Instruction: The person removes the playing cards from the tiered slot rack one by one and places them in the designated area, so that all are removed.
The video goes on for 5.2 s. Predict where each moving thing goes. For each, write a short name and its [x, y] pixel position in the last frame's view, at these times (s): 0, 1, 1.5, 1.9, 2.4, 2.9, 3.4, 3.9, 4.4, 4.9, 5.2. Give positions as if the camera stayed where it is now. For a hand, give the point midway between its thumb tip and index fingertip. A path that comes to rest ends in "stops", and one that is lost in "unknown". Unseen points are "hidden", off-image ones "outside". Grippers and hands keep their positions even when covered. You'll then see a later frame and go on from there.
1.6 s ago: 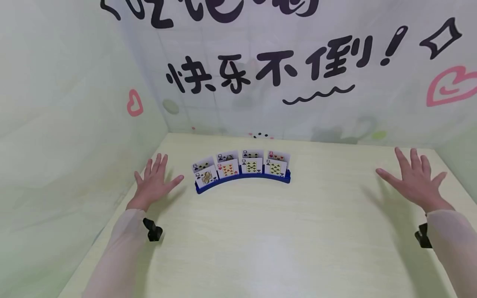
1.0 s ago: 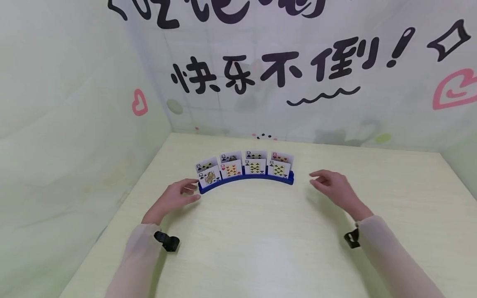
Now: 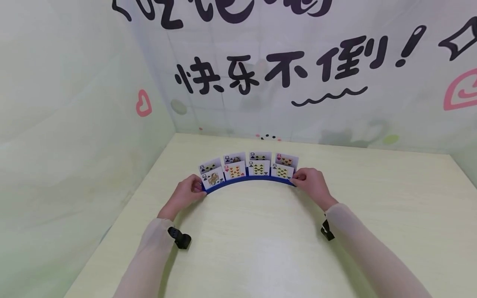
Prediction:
eight of spades playing card: [282, 171] [306, 173] [328, 163] [322, 161] stops
right hand: [283, 180] [307, 179] [328, 171] [323, 165] [319, 165] [319, 169] [318, 170] [315, 168] [293, 171] [285, 173] [285, 173]

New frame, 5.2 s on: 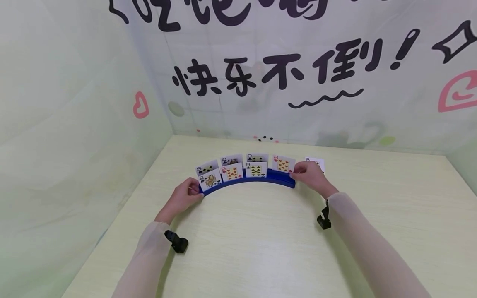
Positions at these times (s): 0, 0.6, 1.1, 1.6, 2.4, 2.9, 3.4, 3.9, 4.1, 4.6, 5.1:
eight of hearts playing card: [284, 165] [285, 164] [299, 163] [322, 163] [338, 168] stops
right hand: [283, 174] [286, 173] [299, 172] [322, 172] [338, 178] [338, 178] [338, 178] [327, 172] [312, 171] [276, 173] [262, 176]

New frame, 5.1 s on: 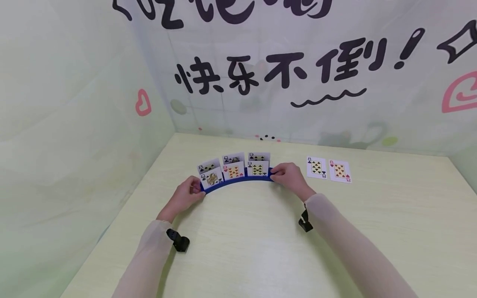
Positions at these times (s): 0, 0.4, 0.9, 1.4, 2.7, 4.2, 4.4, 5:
ten of clubs playing card: [258, 169] [257, 169] [258, 170] [261, 170] [329, 163] [365, 174] stops
right hand: [263, 175] [259, 177] [259, 177] [263, 175] [330, 175] [368, 180] stops

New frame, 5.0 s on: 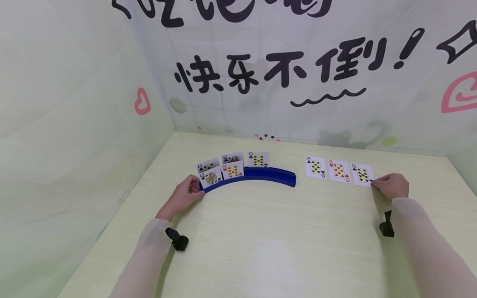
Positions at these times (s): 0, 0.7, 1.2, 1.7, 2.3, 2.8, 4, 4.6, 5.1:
nine of spades playing card: [259, 160] [259, 160] [259, 160] [259, 160] [258, 160] [259, 161] [281, 153] [310, 151] [345, 150]
right hand: [366, 183] [340, 175] [298, 171] [272, 166] [259, 167] [258, 168] [279, 163] [308, 163] [340, 162]

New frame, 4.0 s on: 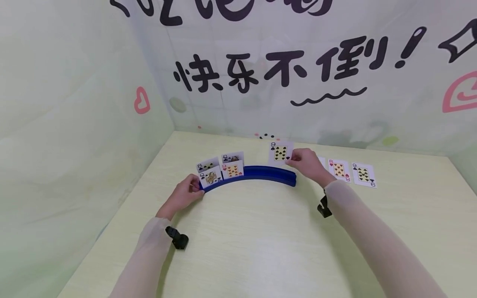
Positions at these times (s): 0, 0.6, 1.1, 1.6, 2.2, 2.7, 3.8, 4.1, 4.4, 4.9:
nine of spades playing card: [281, 153] [310, 151] [346, 149] [374, 157] [393, 171] [392, 177] stops
right hand: [279, 163] [308, 163] [341, 161] [369, 167] [393, 179] [395, 185] [393, 185] [383, 178] [357, 170] [299, 170]

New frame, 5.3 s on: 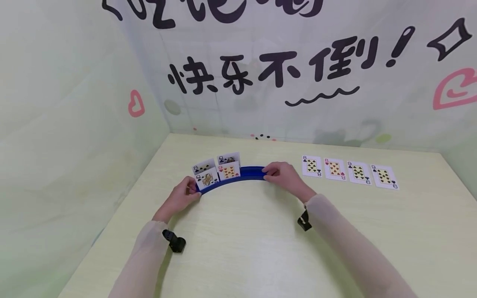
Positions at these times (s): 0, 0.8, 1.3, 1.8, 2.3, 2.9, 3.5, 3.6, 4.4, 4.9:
nine of hearts playing card: [230, 171] [230, 171] [229, 172] [229, 173] [233, 170] [245, 167] [270, 164] [275, 164] [302, 174] [312, 184]
right hand: [256, 175] [235, 177] [232, 177] [231, 176] [233, 173] [245, 172] [271, 172] [276, 172] [305, 183] [314, 191]

